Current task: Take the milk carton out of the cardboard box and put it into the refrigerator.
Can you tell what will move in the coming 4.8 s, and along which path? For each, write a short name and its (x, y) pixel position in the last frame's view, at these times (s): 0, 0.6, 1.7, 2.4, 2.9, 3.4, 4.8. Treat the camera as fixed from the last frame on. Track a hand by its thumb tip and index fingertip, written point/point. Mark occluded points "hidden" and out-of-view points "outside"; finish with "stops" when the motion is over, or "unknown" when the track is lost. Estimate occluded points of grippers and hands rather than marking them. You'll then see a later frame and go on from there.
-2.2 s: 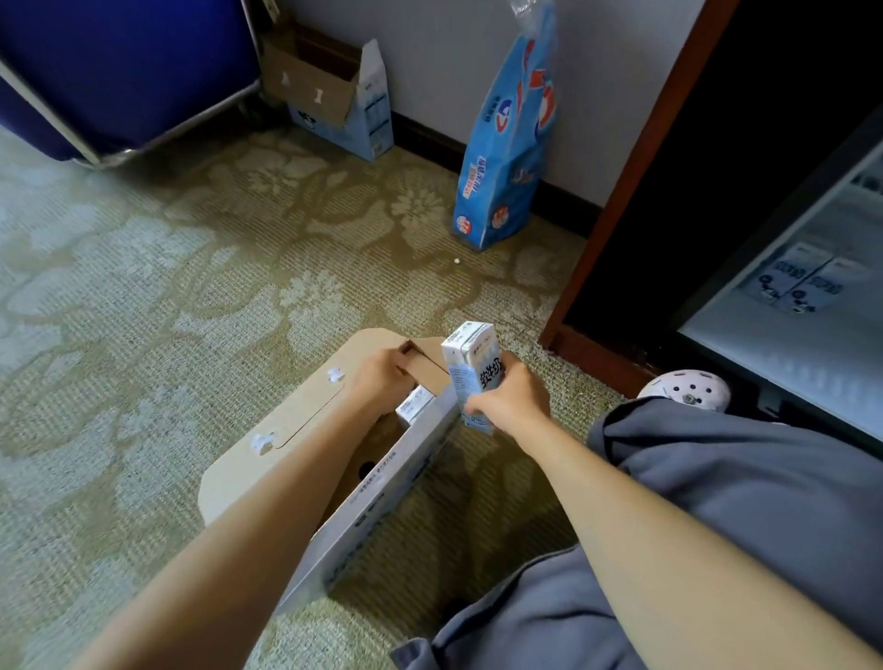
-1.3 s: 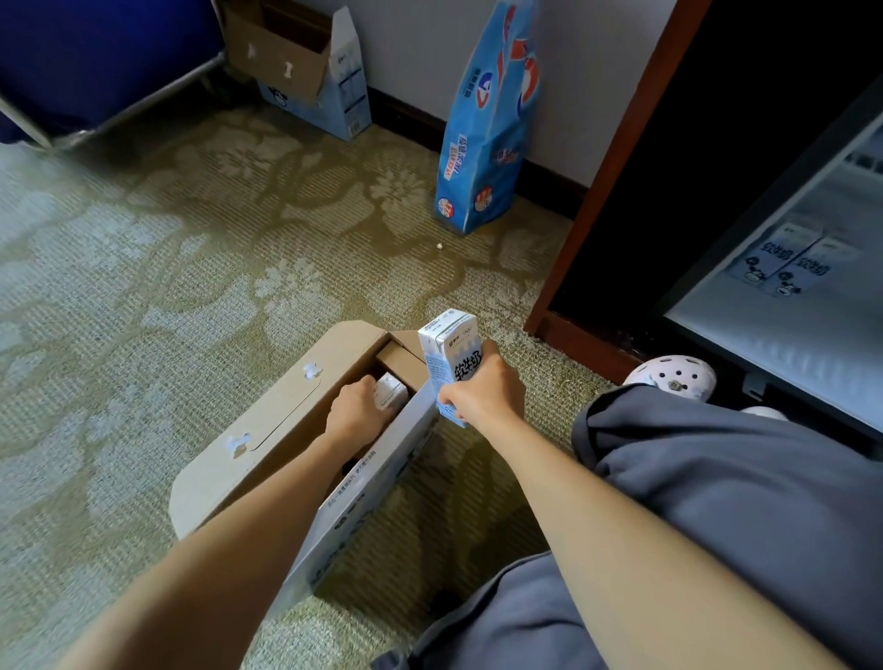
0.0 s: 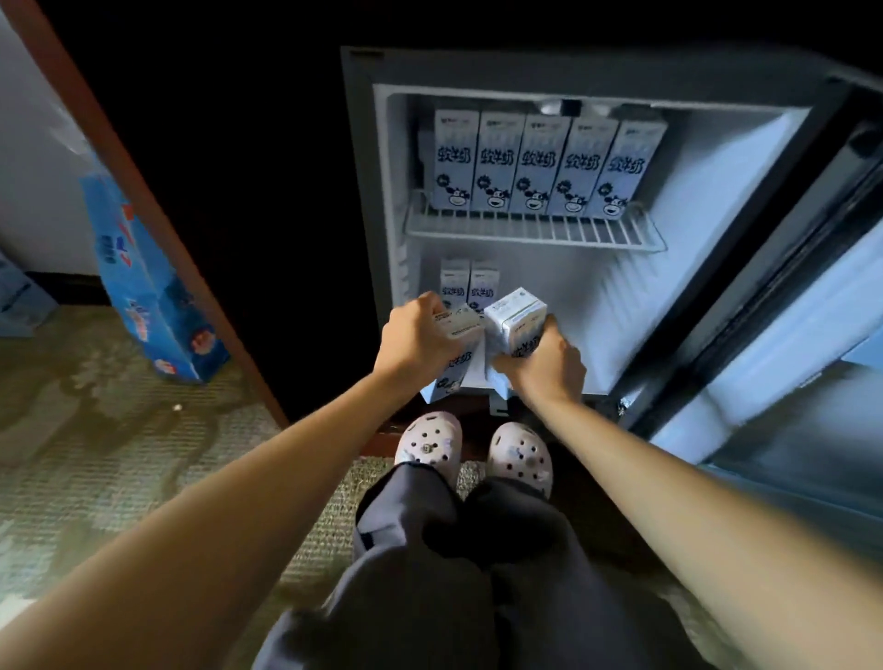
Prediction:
small blue-and-white milk carton: (515, 332) (526, 312) (513, 290) stops
small blue-and-white milk carton: (454, 351) (477, 321) (467, 309) (555, 316) (541, 294) (540, 292) (544, 300)
left hand: (481, 331)/(447, 317) (475, 320)/(473, 305) (466, 307)/(461, 289) (531, 311)/(533, 311) (463, 315)/(444, 297) (460, 321)/(448, 300) (882, 513)/(846, 487)
right hand: (489, 340)/(525, 331) (510, 302)/(536, 303) (510, 317)/(506, 311) (535, 327)/(552, 321) (522, 307)/(539, 301) (529, 312)/(541, 301) outside

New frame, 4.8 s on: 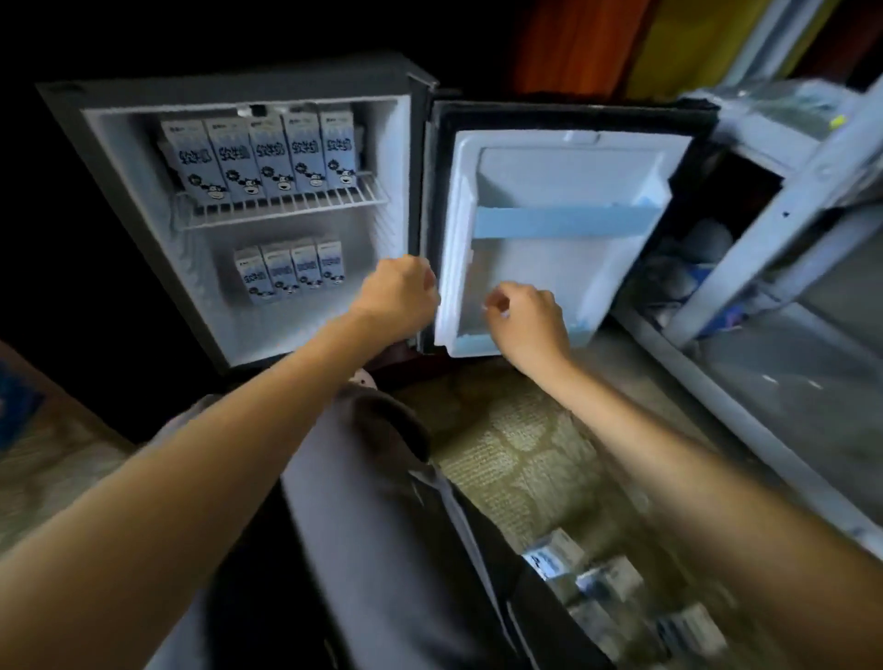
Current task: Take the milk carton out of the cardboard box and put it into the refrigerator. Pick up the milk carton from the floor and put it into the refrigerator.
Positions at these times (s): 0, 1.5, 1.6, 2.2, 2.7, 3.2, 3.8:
tall blue-and-white milk carton: (553, 555) (575, 536) (585, 525) (565, 524) (560, 521) (501, 365) (241, 206)
tall blue-and-white milk carton: (595, 626) (595, 626) (595, 626) (590, 620) (581, 605) (547, 396) (330, 220)
left hand: (427, 283)/(431, 284) (572, 542)/(549, 503) (574, 551)/(551, 487) (574, 557)/(550, 516) (575, 550)/(548, 515) (520, 374)/(485, 347) (283, 226)/(243, 198)
right hand: (497, 299)/(491, 305) (583, 540)/(571, 513) (598, 537)/(582, 498) (568, 612)/(590, 574) (564, 593)/(591, 574) (533, 369)/(558, 363) (335, 213)/(355, 200)

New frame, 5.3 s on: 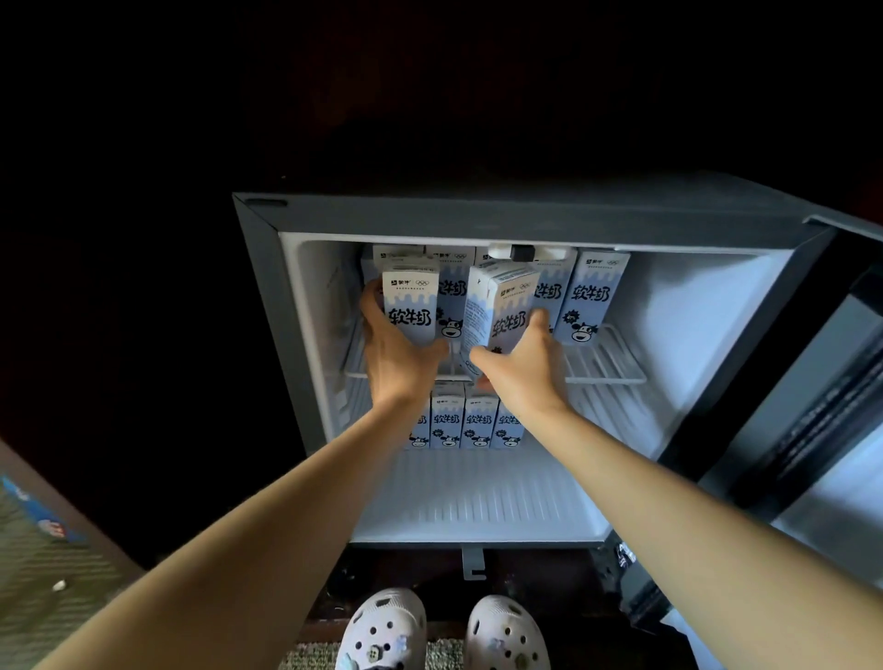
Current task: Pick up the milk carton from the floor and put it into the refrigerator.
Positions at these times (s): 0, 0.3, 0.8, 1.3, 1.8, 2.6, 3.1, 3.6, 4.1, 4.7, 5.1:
tall blue-and-white milk carton: (497, 318) (491, 312) (464, 308) (450, 309) (452, 307) (449, 299) stops
left hand: (444, 333)/(378, 280) (433, 329)/(380, 299) (431, 336)/(382, 302) (415, 360)/(399, 316) (420, 358)/(394, 312) (542, 427)/(549, 414) unknown
right hand: (475, 350)/(510, 328) (468, 354)/(505, 337) (437, 357)/(477, 338) (454, 359)/(463, 341) (436, 355)/(458, 352) (614, 491)/(602, 466) unknown

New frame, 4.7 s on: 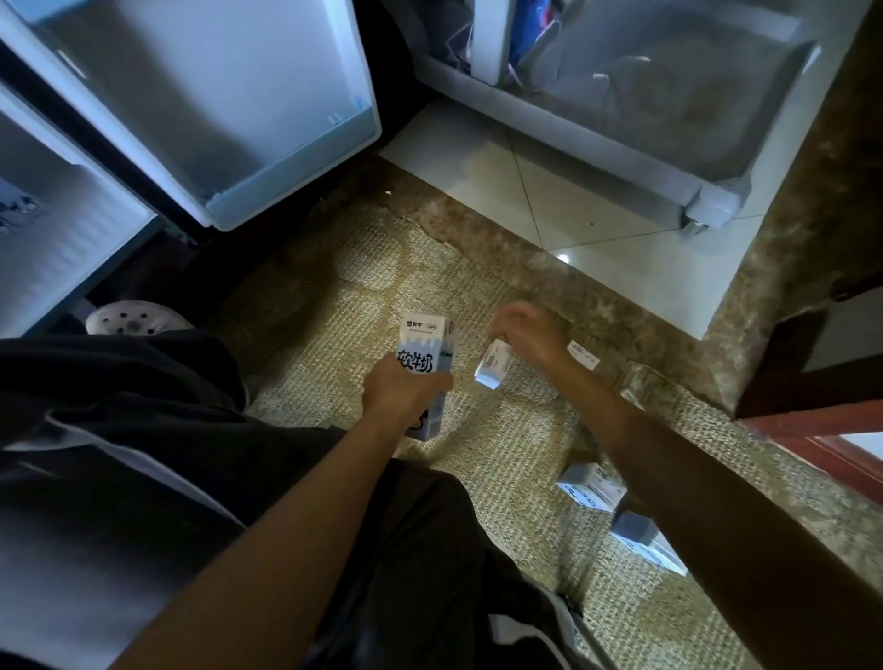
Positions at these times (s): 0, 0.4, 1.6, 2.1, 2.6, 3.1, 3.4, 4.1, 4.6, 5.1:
tall blue-and-white milk carton: (422, 370) (406, 363) outside outside outside outside outside outside outside outside
tall blue-and-white milk carton: (494, 363) (485, 366) outside outside outside outside outside outside stops
left hand: (448, 378)/(425, 368) (436, 368)/(407, 364) outside outside outside outside outside outside outside outside
right hand: (488, 323)/(489, 316) (485, 377)/(480, 348) outside outside outside outside outside outside outside outside

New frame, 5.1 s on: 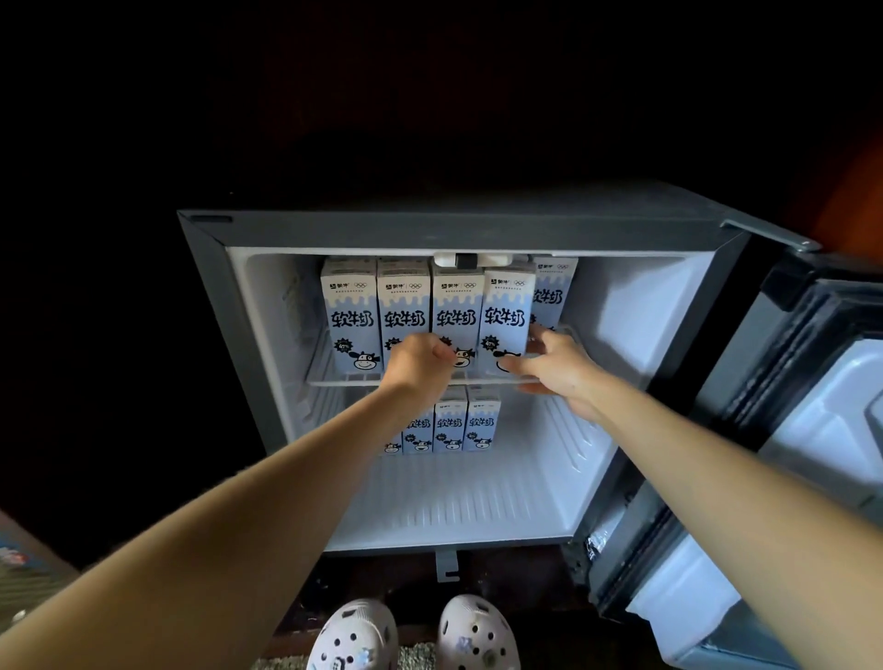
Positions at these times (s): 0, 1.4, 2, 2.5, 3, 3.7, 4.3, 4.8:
tall blue-and-white milk carton: hidden outside outside outside hidden outside (587, 532) (558, 390)
left hand: (441, 350)/(456, 354) outside unknown
right hand: (494, 362)/(502, 335) outside unknown

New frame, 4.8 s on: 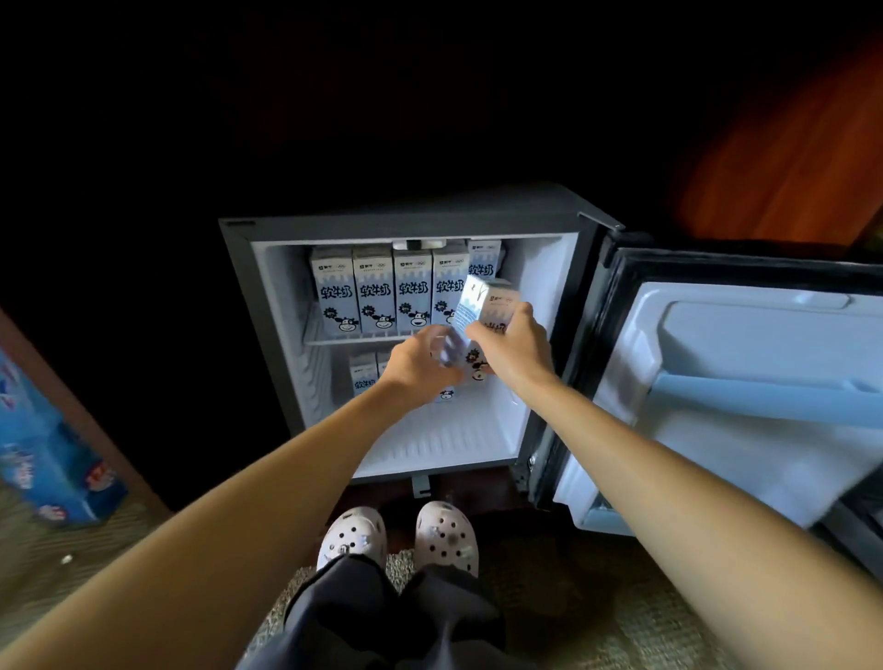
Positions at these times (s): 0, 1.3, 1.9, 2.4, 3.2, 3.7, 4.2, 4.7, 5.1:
tall blue-and-white milk carton: (477, 327) (486, 286) (489, 287) (489, 287) hidden hidden hidden hidden hidden
left hand: (465, 370)/(464, 346) (426, 336)/(449, 305) (450, 335)/(463, 315) (805, 602)/(795, 598) outside outside outside outside outside
right hand: (470, 323)/(497, 317) (496, 324)/(500, 308) (524, 334)/(524, 328) outside/(868, 640) outside outside outside outside outside

